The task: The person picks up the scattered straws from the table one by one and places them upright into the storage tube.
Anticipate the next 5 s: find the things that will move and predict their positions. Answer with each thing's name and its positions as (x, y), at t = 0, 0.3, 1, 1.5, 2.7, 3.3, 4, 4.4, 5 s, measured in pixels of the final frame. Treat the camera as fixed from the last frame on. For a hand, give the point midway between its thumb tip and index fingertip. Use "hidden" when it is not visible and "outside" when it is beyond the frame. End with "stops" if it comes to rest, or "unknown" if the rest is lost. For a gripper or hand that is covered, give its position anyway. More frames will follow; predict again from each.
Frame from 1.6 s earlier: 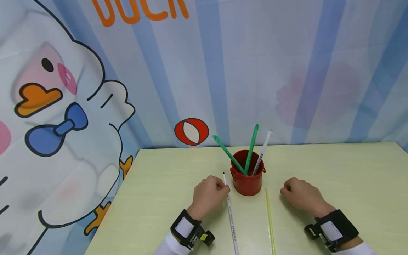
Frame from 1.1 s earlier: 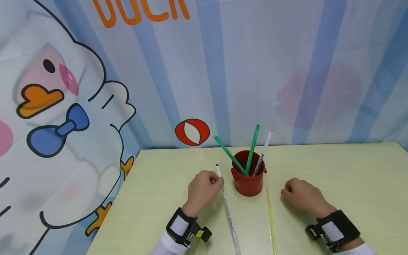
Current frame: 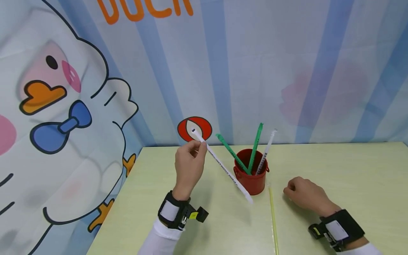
white paper-wrapped straw: (222, 166) (218, 158) (209, 145) (217, 148) (231, 158) stops
left hand: (206, 144) (201, 139) (193, 133) (203, 136) (221, 151) (225, 155) (230, 177) (229, 192) (227, 194)

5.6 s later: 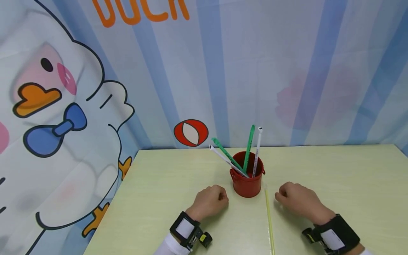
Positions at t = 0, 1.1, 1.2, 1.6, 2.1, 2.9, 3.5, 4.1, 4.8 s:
yellow straw: (270, 222) (270, 223) (270, 223) (272, 222) (279, 220) (286, 208) (286, 186) (282, 169) (276, 126)
right hand: (274, 195) (265, 209) (266, 210) (266, 208) (272, 200) (282, 182) (283, 160) (280, 141) (276, 113)

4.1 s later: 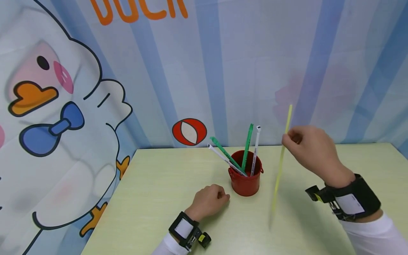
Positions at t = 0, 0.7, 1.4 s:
yellow straw: (280, 168) (274, 125) (269, 131)
right hand: (279, 140) (274, 112) (270, 119)

